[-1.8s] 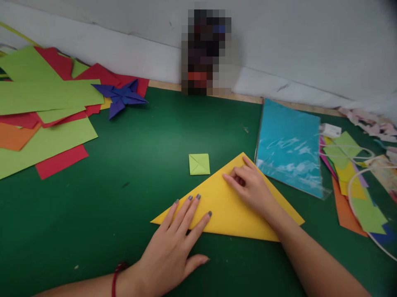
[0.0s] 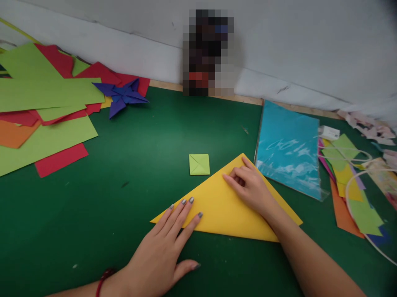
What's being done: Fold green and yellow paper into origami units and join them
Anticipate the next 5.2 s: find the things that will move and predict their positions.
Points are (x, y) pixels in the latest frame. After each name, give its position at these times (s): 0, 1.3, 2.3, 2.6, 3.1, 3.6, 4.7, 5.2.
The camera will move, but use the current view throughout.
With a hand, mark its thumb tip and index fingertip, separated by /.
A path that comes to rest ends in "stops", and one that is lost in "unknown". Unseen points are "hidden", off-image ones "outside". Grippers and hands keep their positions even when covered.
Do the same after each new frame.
right hand: (227, 177)/(238, 186) (227, 176)/(240, 185) (227, 176)/(240, 186) (227, 175)/(240, 185) (227, 175)/(238, 185) (227, 176)/(238, 187) (226, 176)/(231, 184) (224, 174)/(229, 182)

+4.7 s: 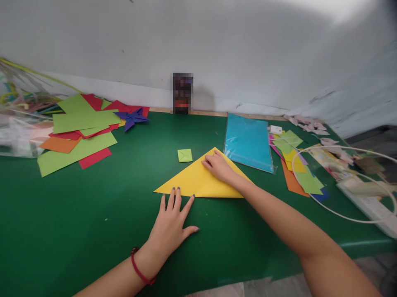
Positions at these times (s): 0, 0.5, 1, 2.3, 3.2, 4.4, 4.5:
left hand: (196, 226)/(194, 195) (212, 229)/(204, 198) (218, 230)/(213, 195) (244, 235)/(243, 199) (198, 195)/(200, 176) (193, 183)/(192, 165) (194, 182)/(191, 164)
right hand: (203, 161)/(208, 167) (203, 161)/(207, 166) (203, 160)/(207, 166) (204, 160)/(207, 166) (205, 161)/(201, 151) (209, 169)/(205, 162) (215, 166)/(212, 158)

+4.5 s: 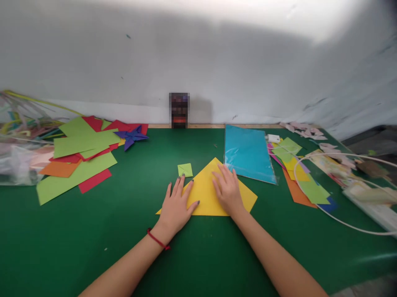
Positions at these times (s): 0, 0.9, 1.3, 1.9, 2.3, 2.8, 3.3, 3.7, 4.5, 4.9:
large yellow paper sheet: (209, 193) (208, 191) (221, 197) (206, 190) (196, 187) (188, 187) (185, 190) (186, 188) (186, 179) (186, 179)
left hand: (197, 201)/(193, 181) (190, 220)/(199, 211) (191, 235)/(204, 230) (176, 212)/(182, 200) (178, 224)/(186, 205) (154, 208)/(165, 196) (151, 204)/(162, 198) (150, 207)/(159, 201) (158, 192)/(152, 199) (158, 192)/(154, 179)
right hand: (217, 182)/(214, 173) (257, 170)/(248, 168) (270, 176)/(240, 183) (225, 183)/(222, 177) (216, 190)/(221, 176) (224, 188)/(221, 174) (206, 203)/(200, 201) (208, 201)/(201, 201) (203, 187)/(210, 192) (203, 187)/(209, 191)

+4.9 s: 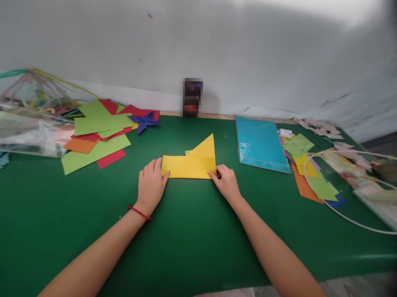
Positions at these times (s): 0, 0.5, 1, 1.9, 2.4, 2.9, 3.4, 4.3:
left hand: (168, 172)/(164, 161) (194, 198)/(196, 175) (194, 196)/(195, 176) (174, 191)/(176, 171) (209, 206)/(210, 182) (180, 192)/(179, 174) (170, 187)/(166, 171) (179, 178)/(187, 173)
right hand: (210, 172)/(215, 177) (210, 171)/(214, 175) (207, 172)/(203, 158) (211, 173)/(214, 160) unknown

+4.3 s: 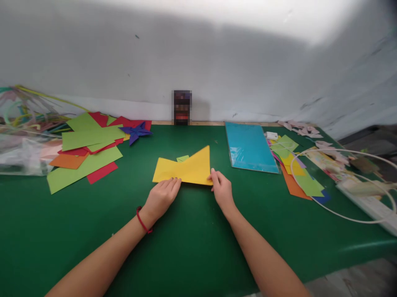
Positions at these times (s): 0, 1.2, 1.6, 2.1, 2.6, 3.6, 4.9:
large yellow paper sheet: (189, 169) (166, 167) (180, 173) (178, 170) (183, 170) (188, 179) (194, 171)
left hand: (173, 188)/(181, 182) (171, 176)/(181, 177) (182, 186)/(186, 194) (165, 171)/(164, 185) (183, 184)/(184, 177) (167, 172)/(180, 177) (168, 197)/(164, 178)
right hand: (213, 171)/(210, 174) (199, 181)/(201, 170) (192, 194)/(196, 169) (210, 175)/(207, 172) (211, 174)/(209, 174) (213, 174)/(212, 173) (216, 175)/(218, 165)

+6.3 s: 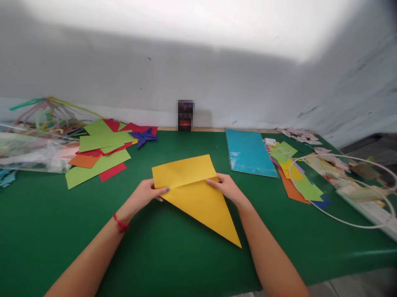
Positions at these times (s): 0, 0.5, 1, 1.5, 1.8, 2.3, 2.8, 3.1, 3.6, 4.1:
large yellow paper sheet: (195, 192) (196, 186) (200, 185) (203, 190) stops
left hand: (171, 187)/(170, 184) (173, 190)/(173, 185) (171, 194)/(180, 185) (175, 206)/(190, 196) (185, 221)/(196, 207) (201, 192)/(202, 176) (199, 191)/(200, 176) (192, 183)/(191, 181) (193, 196)/(191, 182) (207, 225)/(201, 192)
right hand: (208, 179)/(205, 176) (191, 197)/(188, 184) (190, 196)/(186, 187) (198, 189)/(196, 179) (202, 189)/(196, 181) (202, 186)/(196, 176) (213, 170)/(213, 163) (208, 174)/(206, 166) stops

